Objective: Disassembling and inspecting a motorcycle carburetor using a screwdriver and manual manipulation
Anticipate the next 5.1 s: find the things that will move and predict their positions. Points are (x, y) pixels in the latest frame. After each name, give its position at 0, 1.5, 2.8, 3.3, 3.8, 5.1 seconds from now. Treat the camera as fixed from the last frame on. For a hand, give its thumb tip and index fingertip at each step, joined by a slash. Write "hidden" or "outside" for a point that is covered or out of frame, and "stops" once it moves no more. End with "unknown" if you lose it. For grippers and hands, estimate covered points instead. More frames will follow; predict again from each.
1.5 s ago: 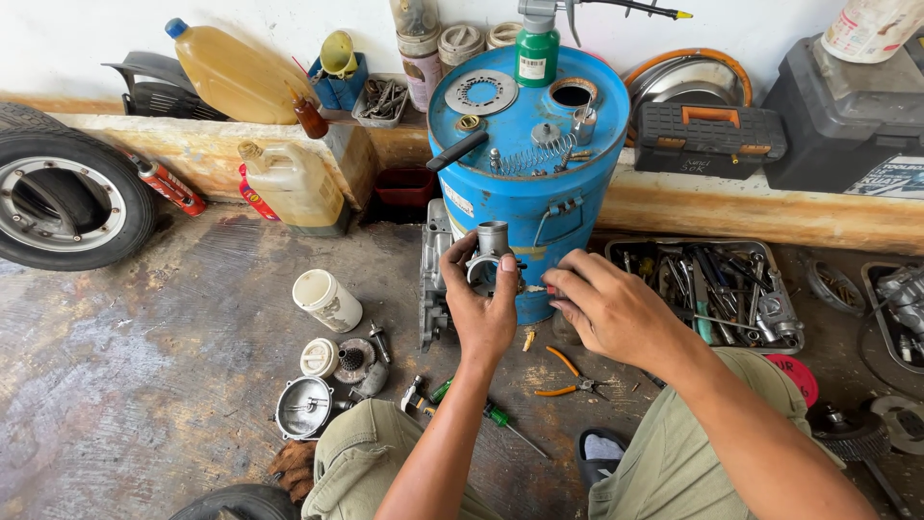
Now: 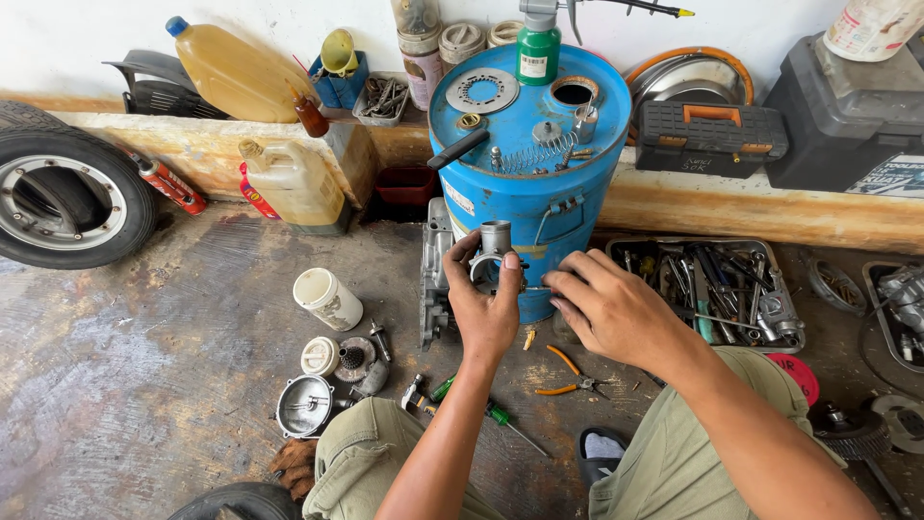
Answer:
left hand: (509, 255)/(476, 235) (528, 257)/(493, 237) (514, 249)/(482, 232) (511, 249)/(481, 232) (519, 253)/(481, 233) (519, 252)/(483, 235)

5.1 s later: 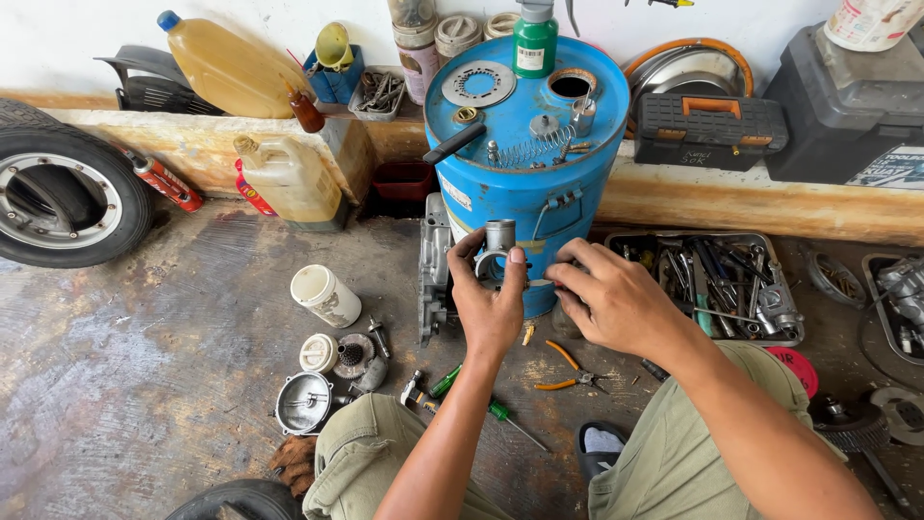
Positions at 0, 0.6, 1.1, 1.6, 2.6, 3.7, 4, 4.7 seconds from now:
screwdriver with red and black handle: (559, 285) (566, 291) (570, 292) (572, 295) (573, 295) (565, 304) stops
left hand: (516, 248)/(480, 231) (520, 250)/(487, 239) (523, 252)/(489, 239) (526, 252)/(497, 242) (531, 252)/(497, 239) (526, 250)/(504, 251) stops
right hand: (562, 293)/(554, 280) (542, 294)/(540, 284) (543, 290)/(548, 290) (545, 295)/(550, 291) stops

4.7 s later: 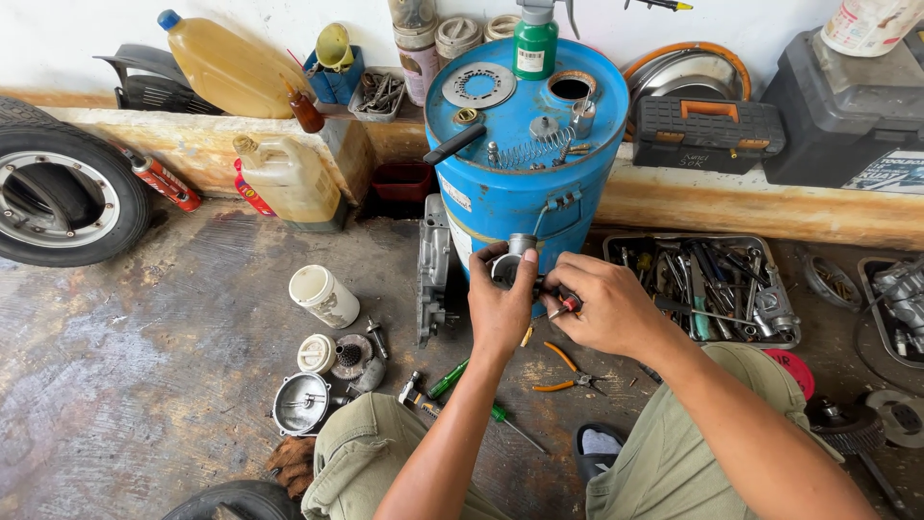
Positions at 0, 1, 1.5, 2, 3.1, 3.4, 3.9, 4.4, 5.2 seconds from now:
left hand: (533, 253)/(503, 247) (534, 253)/(502, 245) (530, 252)/(499, 244) (523, 250)/(495, 246) (520, 246)/(490, 241) (521, 246)/(489, 239) (519, 245)/(489, 238) stops
right hand: (546, 301)/(556, 298) (547, 299)/(556, 295) (544, 299)/(551, 292) (545, 297)/(543, 290) stops

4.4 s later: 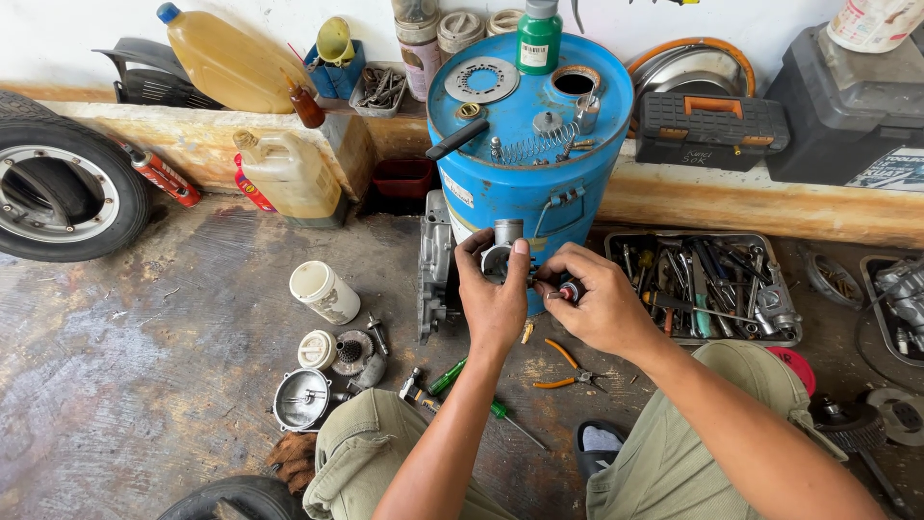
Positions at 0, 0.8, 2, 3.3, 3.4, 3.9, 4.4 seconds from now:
left hand: (522, 244)/(487, 233) (520, 242)/(484, 230) (528, 244)/(492, 226) (516, 239)/(477, 216) (529, 242)/(481, 216) (527, 241)/(491, 219) (543, 253)/(499, 226)
right hand: (543, 291)/(541, 284) (540, 292)/(540, 285) (535, 292)/(536, 285) (558, 262)/(551, 254) (554, 262)/(549, 257) (546, 272)/(541, 266) (546, 275)/(539, 273)

